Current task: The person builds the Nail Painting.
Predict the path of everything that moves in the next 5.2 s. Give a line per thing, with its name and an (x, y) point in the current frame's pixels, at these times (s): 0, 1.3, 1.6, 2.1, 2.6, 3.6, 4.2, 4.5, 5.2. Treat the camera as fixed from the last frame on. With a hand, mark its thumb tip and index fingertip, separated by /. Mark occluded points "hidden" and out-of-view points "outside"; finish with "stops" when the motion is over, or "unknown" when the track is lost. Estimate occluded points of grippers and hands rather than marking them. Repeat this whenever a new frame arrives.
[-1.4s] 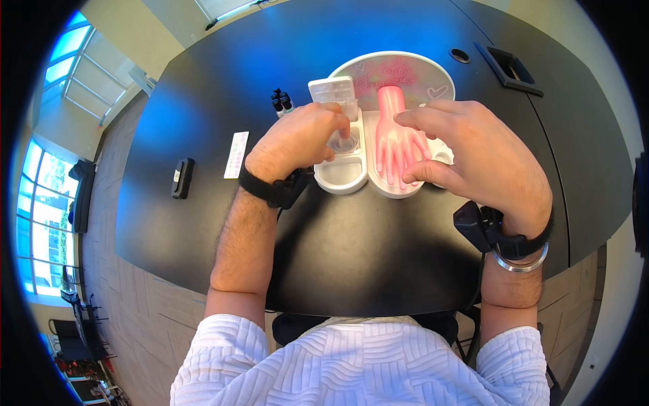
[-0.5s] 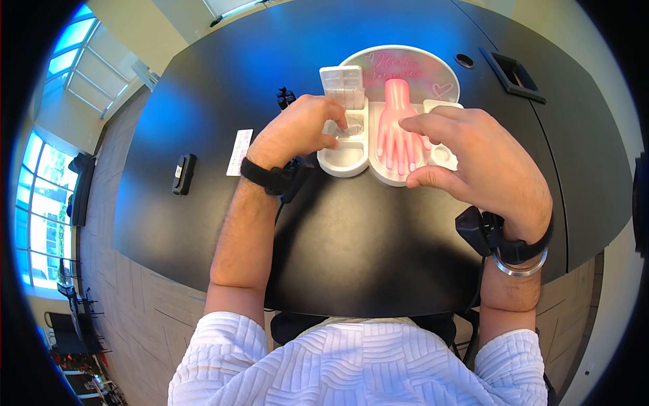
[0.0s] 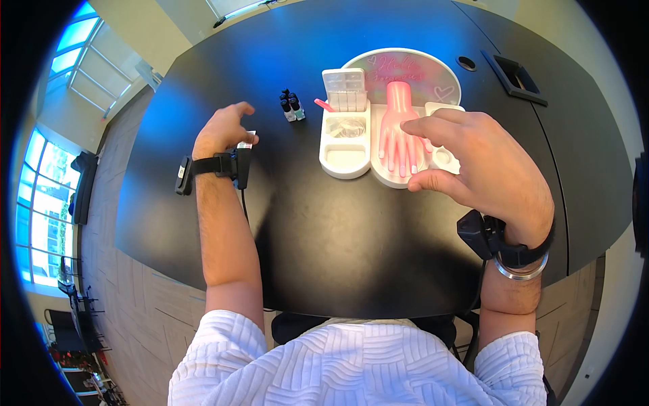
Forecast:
nail sticker sheet: (246, 142) (338, 79) (343, 87) (362, 90) (376, 93) (351, 86) (347, 93) stops
left hand: (253, 134)/(252, 106) (311, 63)/(312, 58) (319, 72)/(325, 67) (330, 88)/(337, 75) (363, 114)/(387, 99) (329, 88)/(340, 73) (287, 58)/(292, 33) (283, 57)/(290, 46) (301, 61)/(307, 56)
right hand: (414, 184)/(415, 127) (430, 185)/(433, 111) (424, 187)/(427, 115) (422, 188)/(426, 118) (429, 181)/(431, 112) (430, 182)/(433, 113) (492, 117)/(493, 85) (485, 132)/(486, 117) (482, 151)/(481, 132)

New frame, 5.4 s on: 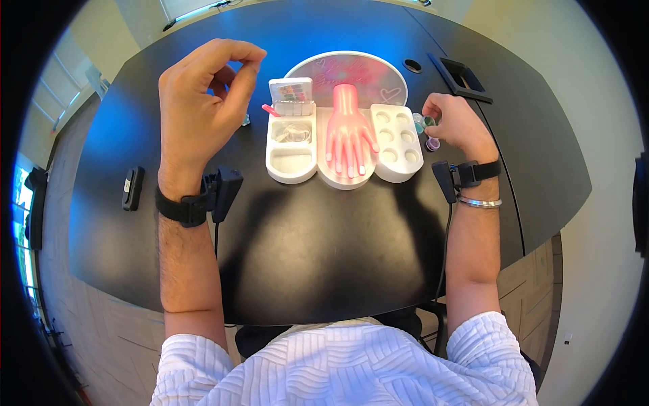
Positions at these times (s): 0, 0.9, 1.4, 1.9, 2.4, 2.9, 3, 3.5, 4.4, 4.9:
green glitter jar: (430, 123) (390, 130) stops
purple glitter jar: (433, 144) (433, 144) (433, 144) (433, 144) (430, 124) (410, 112) (408, 112) (405, 114) (385, 115) (385, 115)
left hand: (251, 61)/(258, 56) (264, 62)/(270, 58) (261, 65)/(269, 61) (265, 66)/(275, 61) (269, 68)/(278, 62) (270, 69)/(279, 63) (268, 68)/(278, 62) (269, 66)/(277, 61) (271, 71)/(279, 66) (271, 73)/(280, 66)
right hand: (430, 131)/(429, 114) (396, 132)/(390, 113) (418, 128)/(415, 115) (434, 147)/(437, 135) (430, 126)/(428, 116) (412, 111)/(407, 100) (410, 112)/(406, 100) (407, 116)/(402, 101) (392, 116)/(385, 109) (436, 114)/(434, 100)

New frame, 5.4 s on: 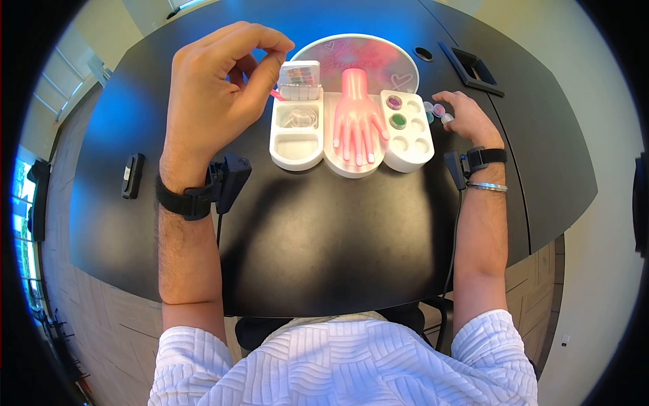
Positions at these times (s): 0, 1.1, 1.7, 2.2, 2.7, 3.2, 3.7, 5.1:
silver glitter jar: (428, 107) (426, 106) (400, 141) stops
teal glitter jar: (430, 118) (430, 118) (430, 118) (430, 118) (431, 118) (420, 122) stops
pink glitter jar: (438, 111) (438, 111) (438, 111) (438, 111) hidden hidden hidden (414, 106)
right hand: (449, 122)/(437, 95) (430, 107)/(429, 94) (405, 144)/(409, 133) (439, 109)/(438, 104) (430, 122)/(429, 108) (425, 127)/(424, 112) (428, 120)/(429, 107) (418, 104)/(421, 101)

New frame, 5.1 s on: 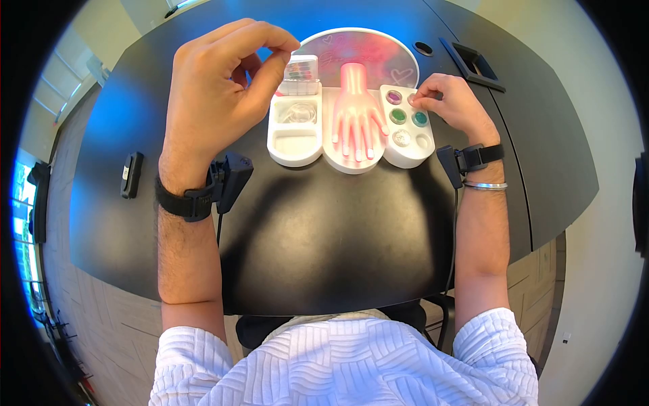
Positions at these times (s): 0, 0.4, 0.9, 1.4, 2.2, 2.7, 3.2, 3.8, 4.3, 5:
white glitter jar: hidden (449, 116) (456, 113) (427, 131) (422, 140) stops
light pink nail polish bottle: hidden hidden hidden hidden hidden hidden hidden (236, 90) (234, 89) (218, 101)
left hand: (283, 47)/(292, 43) (282, 47)/(291, 44) (283, 49)/(294, 45) (283, 47)/(293, 43) (229, 93)/(238, 70) (217, 94)/(236, 75) (233, 92)/(240, 76) (225, 98)/(237, 74) (231, 92)/(242, 69) (213, 95)/(214, 85)
right hand: (418, 99)/(422, 96) (450, 114)/(453, 106) (454, 113)/(455, 104) (428, 134)/(433, 120) (421, 139)/(429, 121) (342, 170)/(357, 160) (371, 180)/(388, 184) stops

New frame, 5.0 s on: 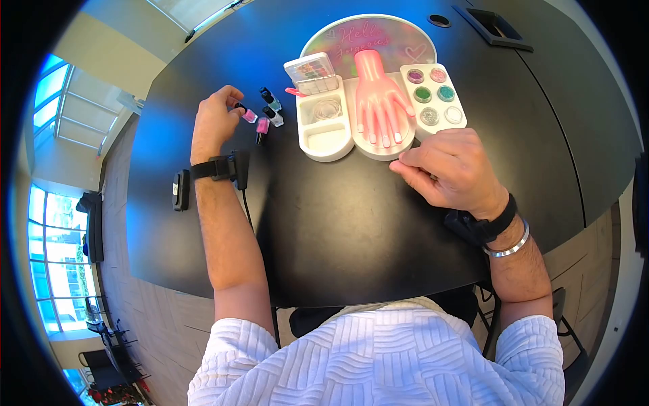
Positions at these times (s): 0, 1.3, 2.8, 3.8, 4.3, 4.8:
light pink nail polish bottle: (246, 113) (316, 135) stops
magenta nail polish bottle: (262, 128) hidden (291, 129) (303, 130) (308, 132) (310, 129)
left hand: (240, 108)/(240, 98) (322, 124)/(293, 120) (280, 126)/(281, 109) (297, 127)/(303, 110) (303, 130)/(311, 113) (319, 138)/(318, 123)

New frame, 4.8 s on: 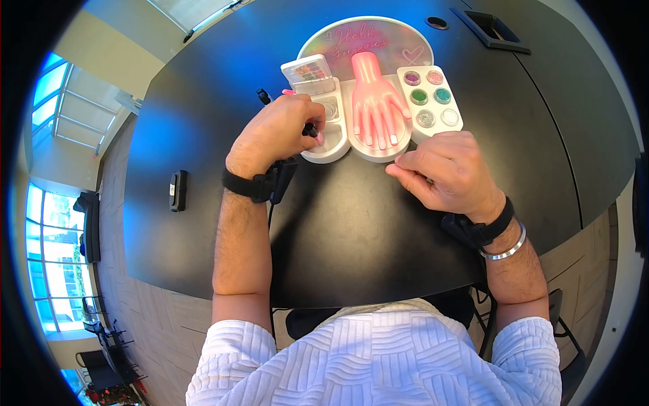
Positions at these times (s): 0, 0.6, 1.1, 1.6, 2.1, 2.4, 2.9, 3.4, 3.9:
purple nail polish bottle: hidden hidden hidden (257, 103) (250, 77) (306, 99) (329, 129) (324, 131) (325, 133)
left hand: (315, 139)/(314, 125) (312, 132)/(307, 116) (244, 101)/(267, 83) (248, 103)/(259, 91) (235, 75)/(240, 62) (284, 91)/(295, 79) (322, 125)/(326, 111) (317, 127)/(322, 113) (265, 85)/(263, 80)

